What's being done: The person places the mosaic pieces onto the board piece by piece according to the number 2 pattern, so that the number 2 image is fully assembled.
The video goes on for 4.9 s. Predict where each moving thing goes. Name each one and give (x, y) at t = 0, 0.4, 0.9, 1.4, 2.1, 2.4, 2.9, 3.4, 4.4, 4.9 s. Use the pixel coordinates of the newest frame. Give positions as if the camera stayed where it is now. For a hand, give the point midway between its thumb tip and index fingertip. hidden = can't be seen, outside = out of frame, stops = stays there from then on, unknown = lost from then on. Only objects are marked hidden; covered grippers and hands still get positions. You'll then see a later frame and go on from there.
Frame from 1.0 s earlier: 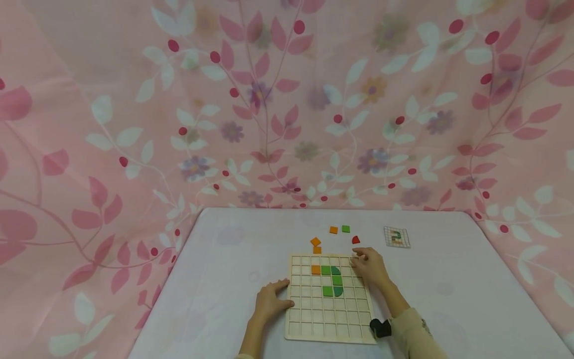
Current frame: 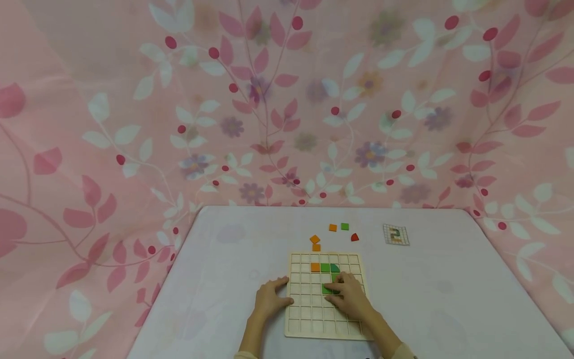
right hand: (323, 294) (326, 291) (334, 290) (338, 289) (344, 264) (337, 243) (330, 236) (352, 237) (353, 245) (352, 246)

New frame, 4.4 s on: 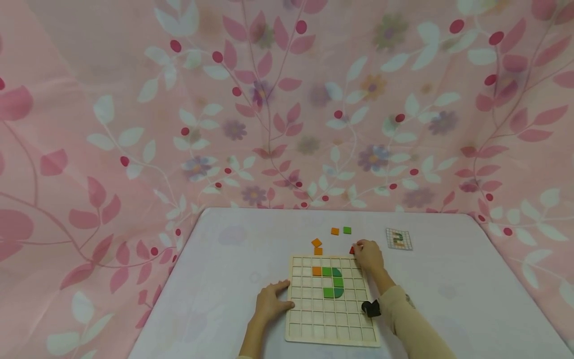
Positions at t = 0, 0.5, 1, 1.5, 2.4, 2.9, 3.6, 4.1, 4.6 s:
red quarter-circle tile: (352, 249) (353, 246) (354, 245) (345, 249) (315, 290) stops
right hand: (355, 248) (354, 250) (352, 247) (343, 252) (312, 294) (311, 294) (315, 294) (317, 296) (329, 284)

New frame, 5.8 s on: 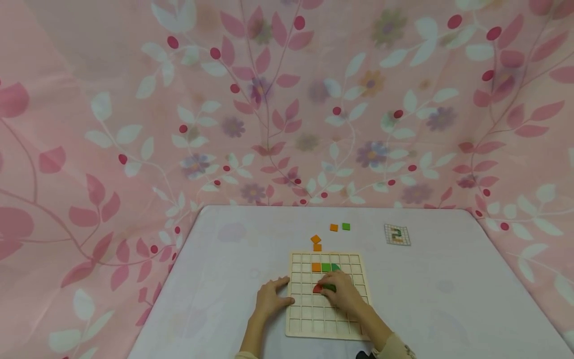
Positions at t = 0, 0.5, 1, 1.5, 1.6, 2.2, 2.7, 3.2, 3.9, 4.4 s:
green square tile: (346, 226) (346, 226) (346, 226) (346, 226) (346, 227) (354, 235) (349, 238) (326, 278) (316, 297) (317, 301)
right hand: (317, 290) (327, 285) (343, 241) (341, 231) (340, 231) (353, 239) (347, 240) (323, 279) (312, 298) (314, 303)

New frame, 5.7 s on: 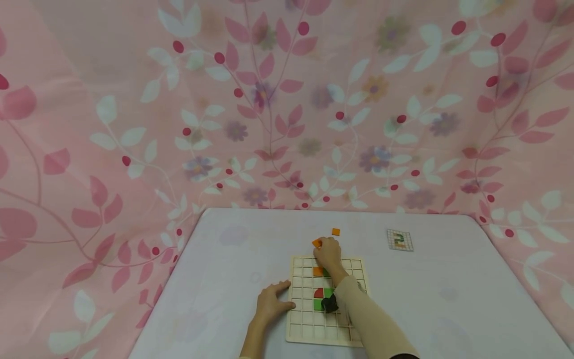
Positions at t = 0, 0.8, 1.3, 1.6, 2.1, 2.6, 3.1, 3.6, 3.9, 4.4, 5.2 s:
orange square tile: (317, 243) (331, 241) (330, 263) (328, 285) (319, 313) (316, 317) stops
right hand: (317, 246) (329, 243) (330, 267) (328, 288) (319, 316) (312, 320) (309, 321) (314, 320) (324, 299) (329, 255) (329, 251)

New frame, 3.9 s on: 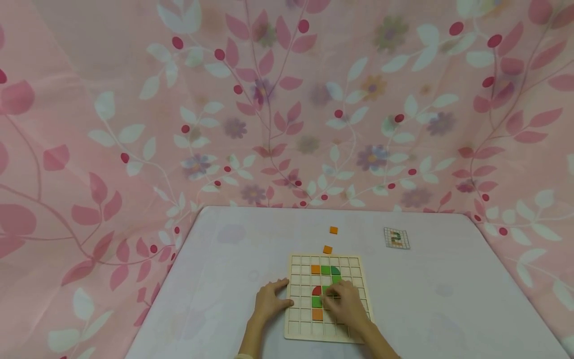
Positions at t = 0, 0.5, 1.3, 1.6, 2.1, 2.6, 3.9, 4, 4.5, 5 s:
orange square tile: (327, 250) (327, 250) (330, 246) (333, 246) (335, 264) (339, 310) (328, 314) stops
right hand: (322, 297) (327, 253) (327, 249) (332, 249) (332, 266) (336, 312) (319, 318) (320, 317) (336, 289) (339, 240)

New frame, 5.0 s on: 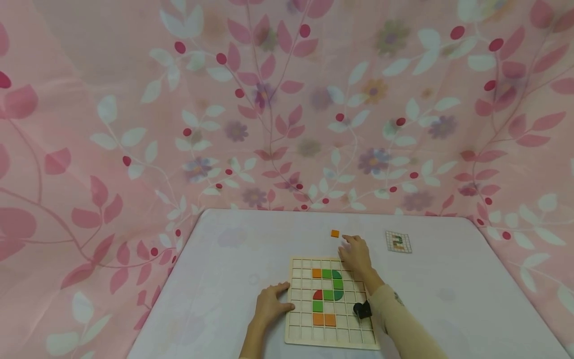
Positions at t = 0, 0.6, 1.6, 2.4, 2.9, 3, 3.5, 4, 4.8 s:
orange square tile: (335, 233) (334, 233) (347, 245) (350, 297) (345, 321) (344, 323) (344, 321) stops
right hand: (340, 243) (330, 238) (345, 248) (347, 301) (342, 325) (340, 326) (335, 325) stops

